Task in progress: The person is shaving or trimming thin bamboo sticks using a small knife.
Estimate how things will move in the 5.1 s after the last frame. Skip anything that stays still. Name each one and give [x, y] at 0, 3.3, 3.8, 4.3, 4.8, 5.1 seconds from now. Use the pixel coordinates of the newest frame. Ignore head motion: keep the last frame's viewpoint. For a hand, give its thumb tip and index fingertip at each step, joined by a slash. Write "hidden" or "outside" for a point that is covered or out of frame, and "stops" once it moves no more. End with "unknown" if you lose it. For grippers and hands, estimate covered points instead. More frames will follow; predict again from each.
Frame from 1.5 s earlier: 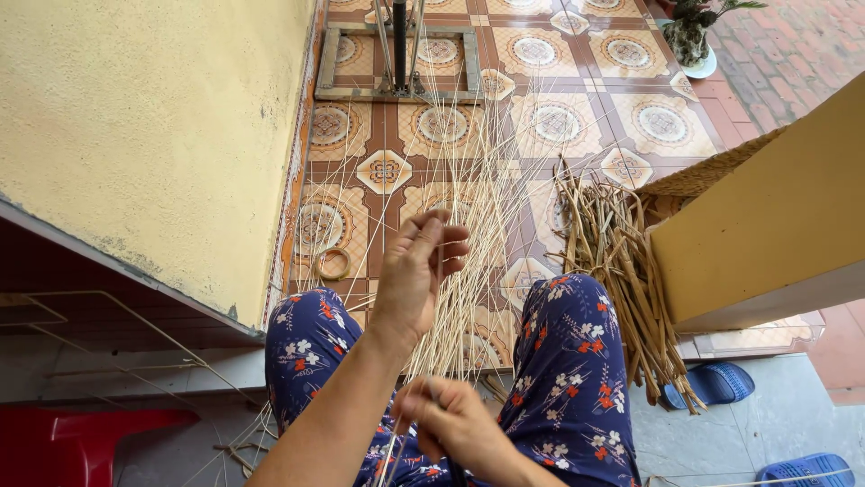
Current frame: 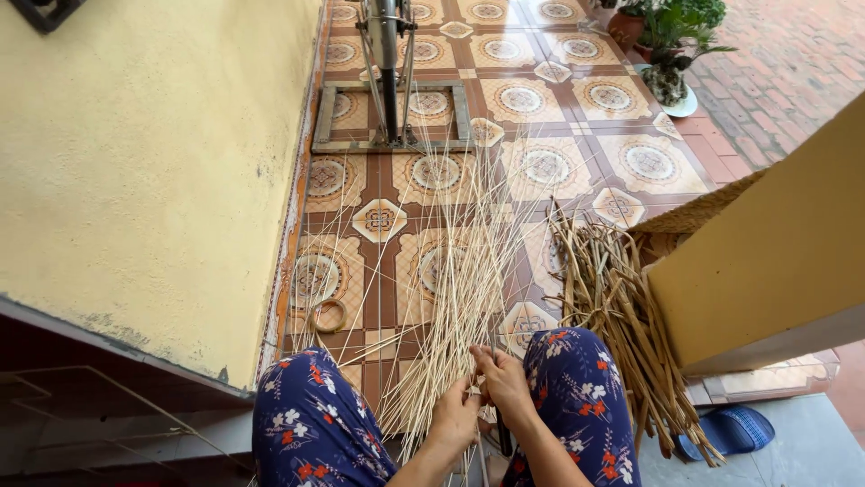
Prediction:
small knife with black handle: [503, 430] [477, 456] [487, 463] [496, 467] [462, 472] [465, 465]
thin bamboo strip: hidden [460, 439] [462, 429] [456, 429] [439, 412] [445, 409]
left hand: [477, 394]/[474, 376] outside/[441, 469] [456, 440]/[468, 448] [443, 432]/[447, 432] [427, 379]/[432, 376] [435, 393]/[437, 374]
right hand: [476, 349]/[472, 361] [467, 383]/[453, 372] [454, 409]/[443, 399] [470, 412]/[460, 388] [461, 472]/[450, 424] [468, 468]/[460, 422]

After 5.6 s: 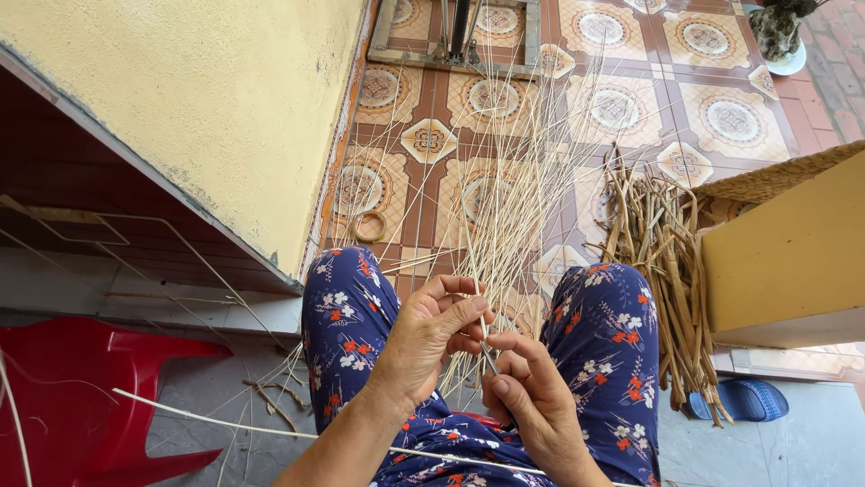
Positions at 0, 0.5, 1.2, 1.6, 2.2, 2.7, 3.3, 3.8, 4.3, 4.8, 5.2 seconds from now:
small knife with black handle: [495, 376] [496, 371] [497, 367] [500, 354] [495, 363] [503, 348] [509, 352] [499, 370] [523, 358] [515, 361] [513, 383]
thin bamboo strip: [481, 318] [484, 317] [486, 325] [490, 344] [486, 359] [479, 378] [488, 359] [479, 376] [481, 376] [493, 366] [486, 370]
left hand: [477, 299]/[478, 288] [481, 301]/[481, 288] [482, 308]/[479, 300] [482, 320]/[489, 319] [477, 357]/[477, 362] [458, 417]/[452, 418] [456, 331]/[486, 340] [484, 379]/[474, 379] [419, 475]/[410, 466] [492, 350]/[495, 356] [490, 370]/[480, 372]
right hand: [498, 378]/[494, 338] [499, 376]/[497, 340] [499, 371]/[495, 340] [504, 362]/[501, 335] [490, 365]/[498, 334] [500, 351]/[491, 326] [506, 353]/[504, 325] [495, 368]/[488, 340] [518, 339]/[511, 316] [510, 357]/[502, 327] [504, 365]/[494, 332]

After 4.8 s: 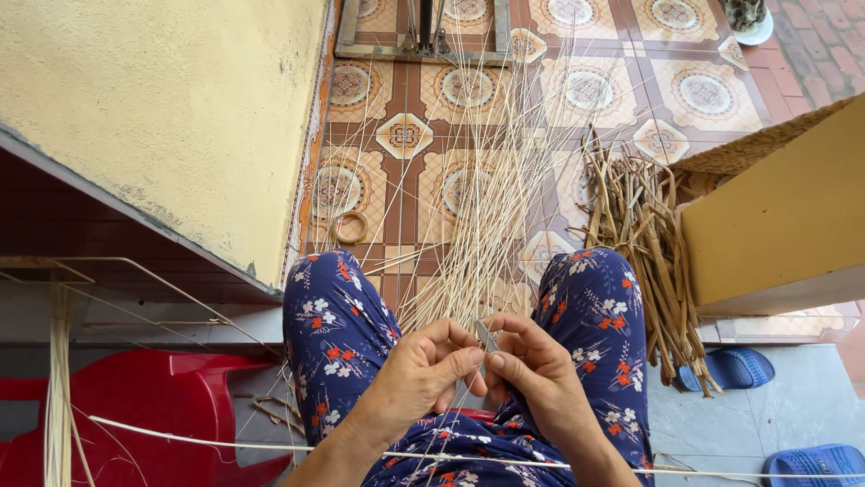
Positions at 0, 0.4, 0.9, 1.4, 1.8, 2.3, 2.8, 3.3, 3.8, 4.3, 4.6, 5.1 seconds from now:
small knife with black handle: [500, 358] [499, 381] [513, 376] [515, 370] [508, 365] [519, 357] [504, 350] [498, 347] [538, 336] [509, 382] [440, 397] [538, 261]
thin bamboo strip: [478, 365] [471, 370] [479, 377] [484, 373] [485, 351] [484, 359] [482, 350] [479, 344] [483, 360] [397, 329] [440, 239] [496, 274]
left hand: [475, 350]/[479, 355] [474, 370]/[465, 373] [452, 437]/[443, 435] [439, 450]/[431, 453] [481, 348]/[486, 359] [431, 435]/[421, 443] [468, 344]/[486, 363] [470, 345]/[474, 357] [418, 424]/[418, 437] [392, 329]/[403, 336] [444, 212]/[454, 216] [430, 401]/[436, 384]
right hand: [494, 355]/[486, 324] [489, 363]/[478, 331] [506, 351]/[496, 323] [506, 347]/[499, 316] [498, 347]/[492, 317] [508, 332]/[502, 307] [500, 338]/[493, 313] [491, 341]/[483, 315] [527, 301]/[523, 280] [481, 344]/[464, 322] [413, 408]/[404, 401] [525, 208]/[517, 210]

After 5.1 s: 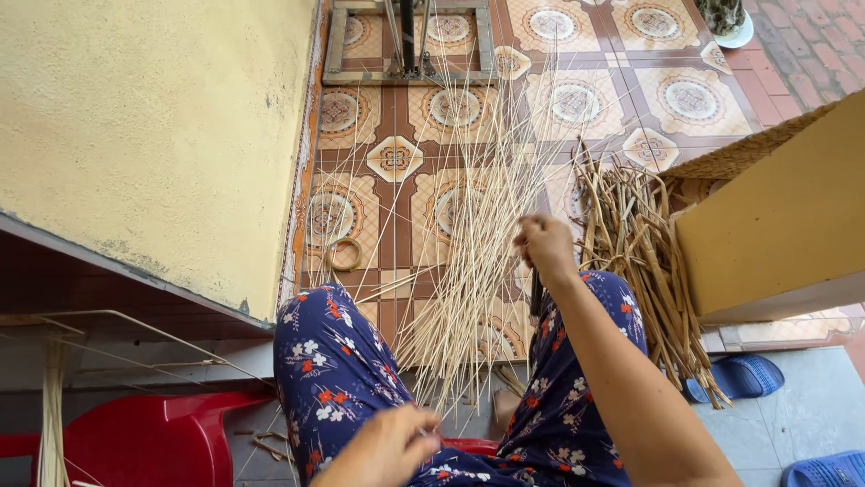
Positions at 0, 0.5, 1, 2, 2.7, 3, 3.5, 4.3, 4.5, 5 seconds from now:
small knife with black handle: [537, 281] [565, 244] [547, 260] [476, 366] [511, 437] [508, 434] [509, 436] [512, 440] [514, 440] [503, 433]
thin bamboo strip: [493, 298] [519, 248] hidden hidden hidden hidden hidden hidden hidden hidden
left hand: [431, 438]/[437, 419] [418, 459]/[422, 453] unknown
right hand: [519, 228]/[512, 229] [562, 162]/[550, 156] [541, 195]/[526, 194] [458, 318]/[446, 327] [518, 406]/[492, 344] [511, 407]/[488, 353] [513, 407]/[492, 356] [515, 415]/[498, 365] [519, 413]/[498, 369] [505, 403]/[490, 359]

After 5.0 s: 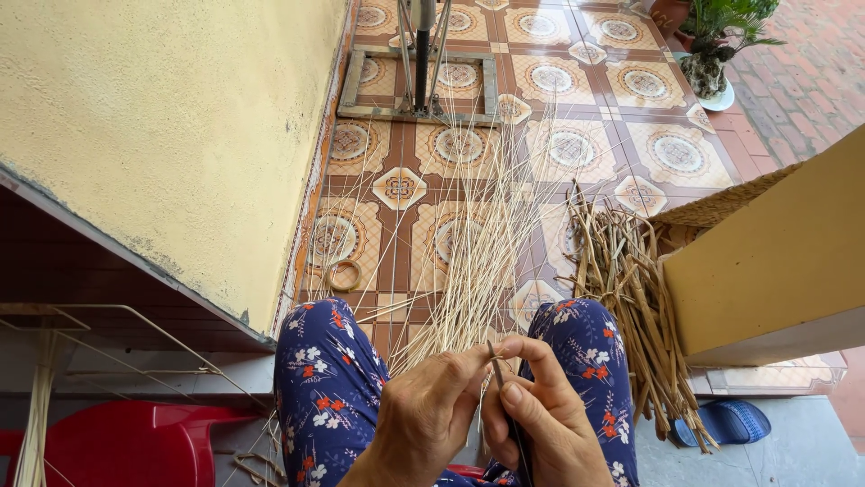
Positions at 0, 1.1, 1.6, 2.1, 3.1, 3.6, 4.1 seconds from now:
small knife with black handle: [511, 413] [513, 383] [538, 365] [518, 352] [478, 375] [495, 341] [482, 348]
thin bamboo strip: [487, 372] [499, 363] [514, 356] [508, 332] [469, 359] [479, 344] [469, 343]
left hand: [481, 376]/[488, 342] [453, 444]/[448, 463] outside [474, 376]/[482, 400] [450, 381]/[461, 401] [412, 437]/[417, 455] [446, 365]/[459, 363]
right hand: [513, 386]/[501, 349] [501, 385]/[500, 352] [521, 357]/[516, 329] [505, 355]/[506, 325] [469, 377]/[467, 348] [485, 347]/[481, 327] [475, 348]/[472, 327]

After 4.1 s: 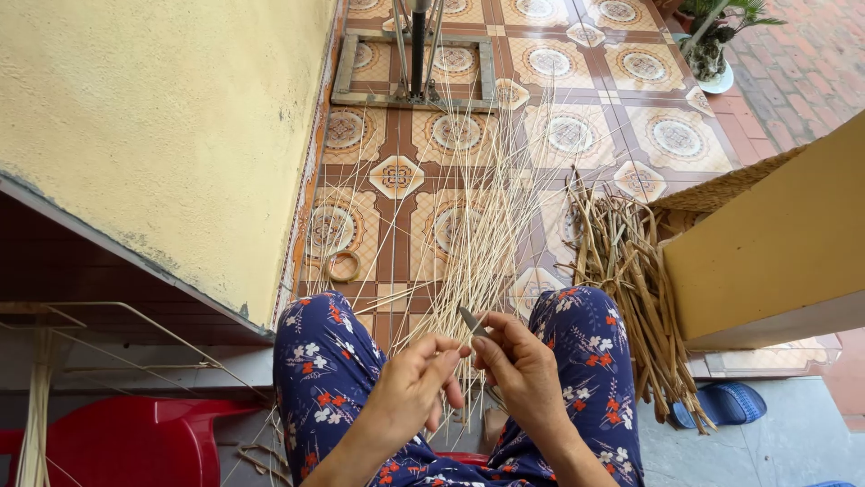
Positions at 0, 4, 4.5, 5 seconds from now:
small knife with black handle: [487, 341] [534, 372] [687, 391] [733, 441]
bundle of pale bamboo strips: [37, 426] [539, 345] [595, 394] [461, 395]
right hand: [480, 341]/[475, 320] [535, 319]/[514, 303] [748, 335]/[719, 315] [798, 398]/[781, 402]

